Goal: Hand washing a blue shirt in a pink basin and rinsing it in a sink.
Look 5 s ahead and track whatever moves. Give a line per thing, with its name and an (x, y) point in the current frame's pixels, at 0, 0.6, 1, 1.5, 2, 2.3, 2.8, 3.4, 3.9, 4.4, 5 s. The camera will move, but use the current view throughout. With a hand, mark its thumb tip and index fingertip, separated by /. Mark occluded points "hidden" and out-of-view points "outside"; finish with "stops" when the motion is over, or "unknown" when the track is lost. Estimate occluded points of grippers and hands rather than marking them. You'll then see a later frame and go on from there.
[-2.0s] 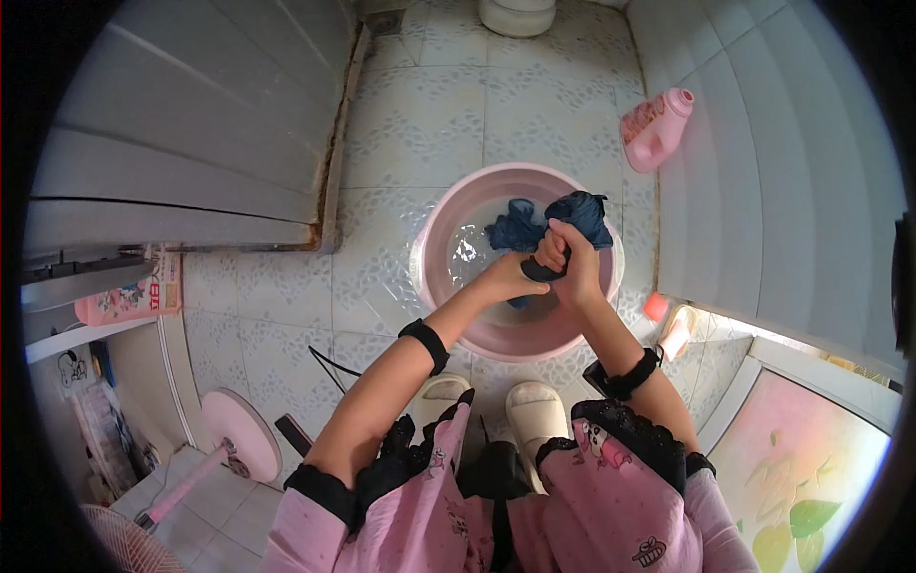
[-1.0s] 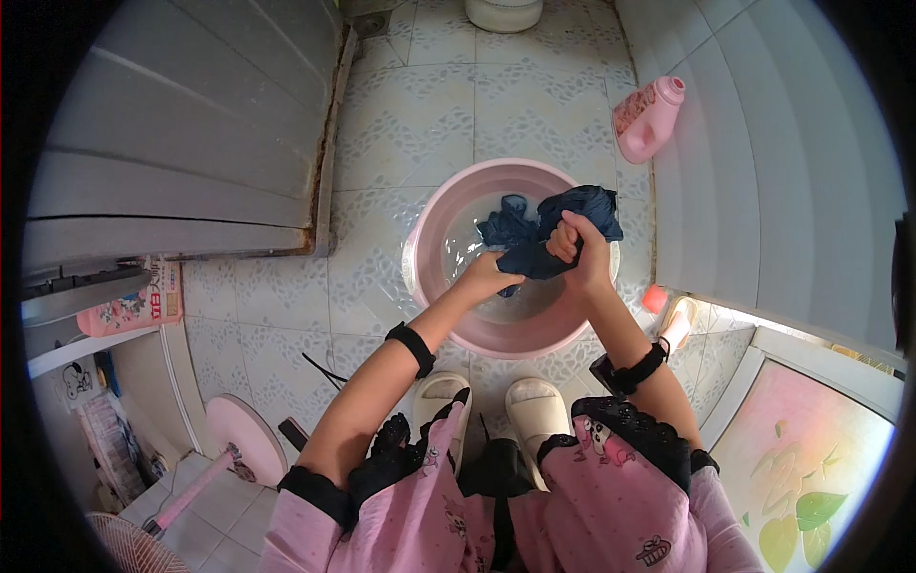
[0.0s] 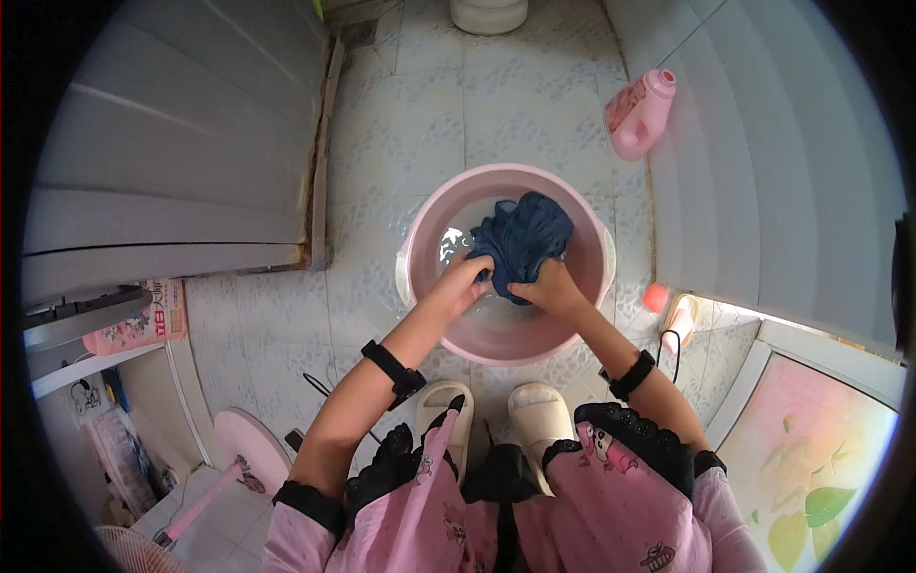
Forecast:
blue shirt: (521, 241) (511, 241) (502, 237) (513, 233) (504, 249) (502, 256) (519, 246) (513, 238) (491, 261) (499, 276) (522, 253)
left hand: (492, 264)/(493, 255) (494, 255)/(499, 264) (510, 256)/(508, 245) (518, 246)/(516, 233) (513, 251)/(518, 233) (506, 260)/(513, 243) (502, 277)/(504, 245) (530, 272)/(523, 238) (506, 278)/(513, 256) (500, 296)/(504, 273) (502, 254)/(512, 233)
right hand: (512, 289)/(522, 263) (500, 298)/(496, 276) (506, 296)/(527, 251) (503, 293)/(497, 269) (501, 302)/(495, 295) (537, 269)/(543, 224) (547, 226)/(537, 209) (533, 211)/(521, 194) (536, 271)/(517, 209) (533, 270)/(524, 243) (526, 282)/(518, 255)

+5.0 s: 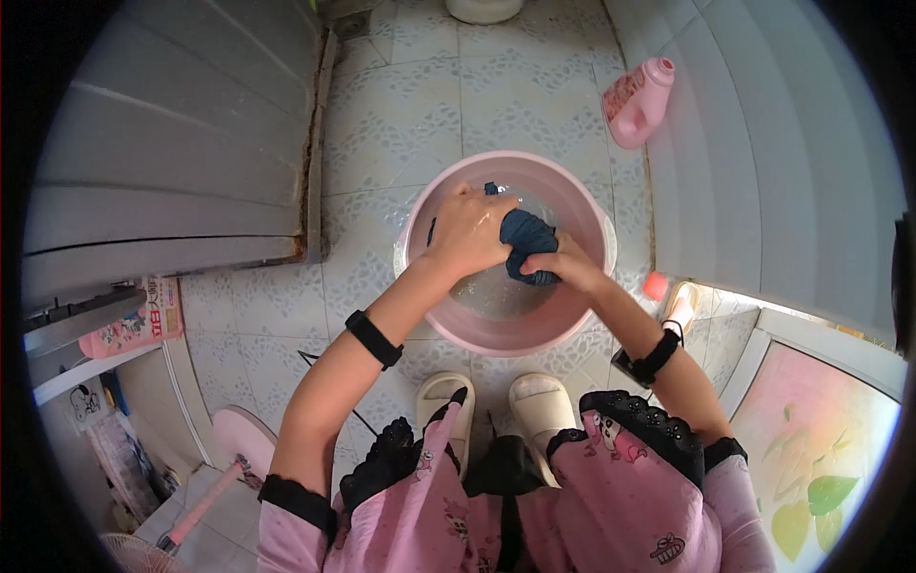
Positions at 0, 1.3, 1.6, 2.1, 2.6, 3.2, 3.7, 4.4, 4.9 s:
blue shirt: (522, 241) (493, 242) (512, 241) (532, 262) (500, 270) (492, 238) (506, 255) (492, 254) (508, 305)
left hand: (502, 242)/(512, 220) (511, 258)/(496, 222) (524, 276)/(495, 223) (458, 238)/(464, 224) (502, 211)/(506, 206) (488, 206)/(486, 199) (499, 219)/(501, 218) (461, 194)/(494, 208) (528, 296)/(524, 285)
right hand: (527, 270)/(518, 243) (516, 224)/(497, 216) (506, 245)/(522, 211) (571, 224)/(553, 207) (516, 261)/(492, 252) (476, 294)/(531, 225) (507, 292)/(488, 257) (526, 270)/(518, 230) (530, 268)/(524, 258)

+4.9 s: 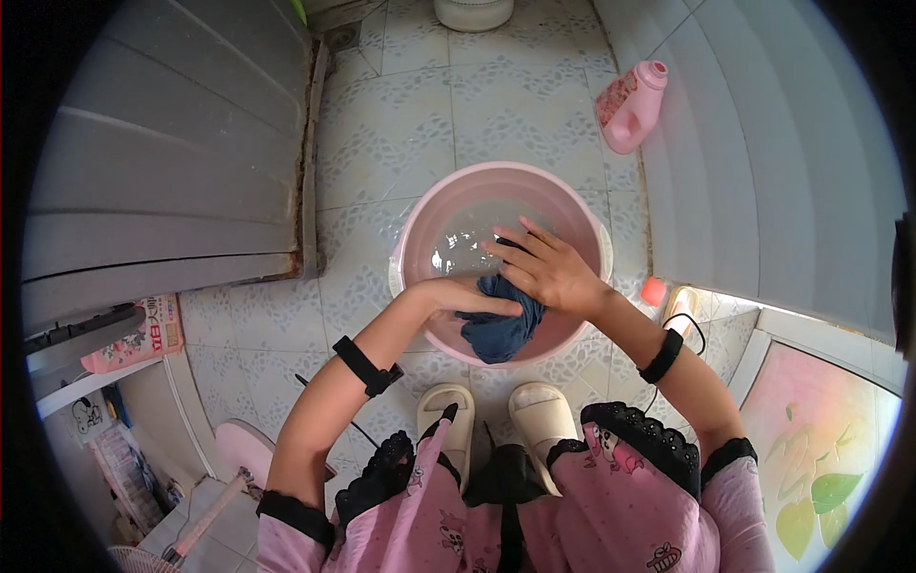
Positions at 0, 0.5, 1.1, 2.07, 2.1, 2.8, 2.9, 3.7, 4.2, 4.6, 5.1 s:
blue shirt: (501, 318) (506, 268) (520, 255) (510, 249) (507, 250) (492, 292) (495, 290) (514, 253) (529, 239) (520, 245) (523, 227)
left hand: (521, 310)/(518, 297) (503, 284)/(495, 252) (498, 246)/(518, 230) (483, 255)/(506, 227) (480, 253)/(502, 228) (461, 286)/(484, 273) (473, 298)/(488, 278) (486, 258)/(494, 234) (496, 252)/(507, 206) (499, 282)/(488, 244) (490, 249)/(484, 224)
right hand: (522, 280)/(515, 271) (523, 265)/(515, 245) (523, 281)/(512, 253) (527, 279)/(525, 239) (528, 279)/(526, 239) (519, 268)/(505, 242) (520, 263)/(508, 238) (532, 271)/(534, 239) (529, 273)/(536, 248) (531, 269)/(541, 234) (530, 250)/(548, 222)

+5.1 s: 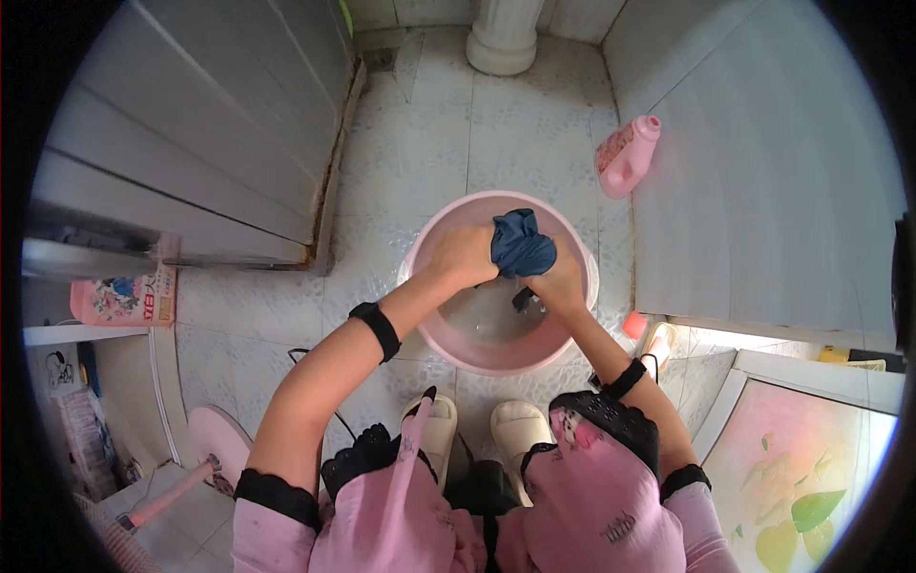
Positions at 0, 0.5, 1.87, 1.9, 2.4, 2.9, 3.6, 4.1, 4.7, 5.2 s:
blue shirt: (521, 246) (559, 249) (844, 328) (853, 334) hidden hidden hidden hidden hidden hidden
pink plastic basin: (498, 282) (498, 282) (704, 467) (722, 489) hidden hidden hidden hidden hidden hidden
left hand: (491, 263)/(487, 242) (489, 242)/(476, 203) (275, 441)/(312, 337) (278, 497)/(307, 365) unknown
right hand: (525, 267)/(543, 245) (572, 282)/(581, 255) (841, 407)/(832, 357) (845, 424)/(838, 373) unknown

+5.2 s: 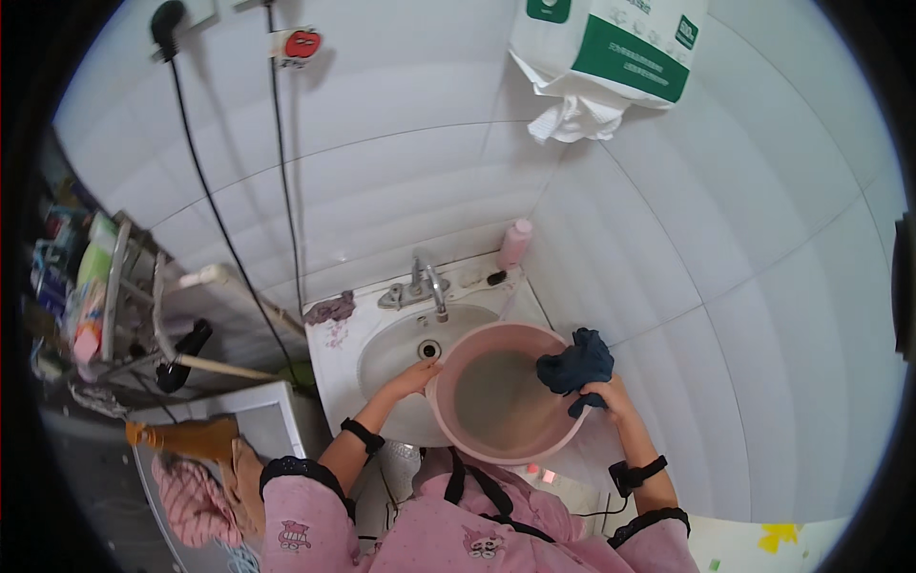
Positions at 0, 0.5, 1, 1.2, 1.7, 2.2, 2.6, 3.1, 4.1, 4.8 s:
blue shirt: (577, 365) (525, 310) (502, 294) (487, 289) (459, 296) (509, 300) (516, 347) (436, 387) (425, 363) (425, 363)
pink plastic basin: (507, 393) (480, 384) (490, 374) (496, 373) (512, 375) (494, 384) (447, 380) (439, 369) stops
left hand: (439, 361)/(443, 364) (429, 380)/(434, 371) (456, 398)/(458, 382) (468, 401)/(472, 389) (493, 405)/(497, 405) (458, 396)/(460, 400) (389, 357)/(379, 354) (377, 362)/(367, 352) (441, 329)/(452, 336) (426, 318)/(440, 316)
right hand: (586, 389)/(584, 368) (543, 333)/(539, 324) (519, 316)/(519, 307) (508, 309)/(509, 299) (478, 316)/(478, 305) (530, 318)/(528, 312) (527, 370)/(523, 357) (462, 389)/(448, 362) (436, 334)/(432, 335) (404, 321)/(410, 306)

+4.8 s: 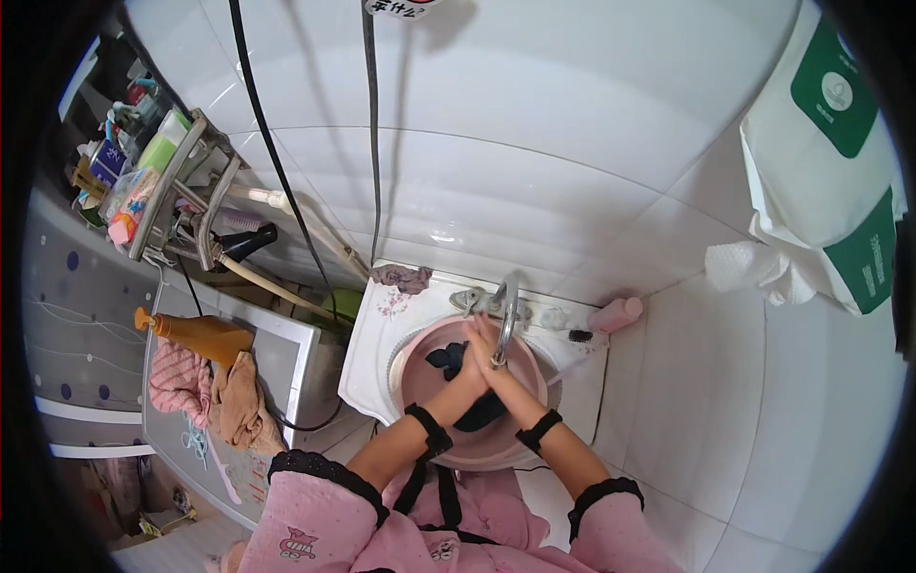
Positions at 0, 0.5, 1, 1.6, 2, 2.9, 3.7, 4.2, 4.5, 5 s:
blue shirt: (462, 380) (462, 380) (462, 380) (462, 380) (462, 380) (462, 380) (462, 380) (466, 390) (468, 390) (457, 412)
left hand: (486, 336)/(499, 342) (509, 338)/(519, 348) (501, 343)/(513, 353) (493, 345)/(504, 344) (483, 355)/(490, 352) (495, 357)/(507, 362) (507, 365)/(502, 359) (465, 353)/(462, 348) (449, 391)/(446, 367) (446, 417)/(451, 383)
right hand: (463, 328)/(478, 314) (522, 324)/(526, 309) (521, 323)/(522, 307) (472, 352)/(470, 351) (497, 337)/(486, 331) (510, 336)/(491, 337) (512, 357)/(491, 351) (474, 392)/(496, 358) (474, 397)/(494, 369) (460, 413)/(468, 384)

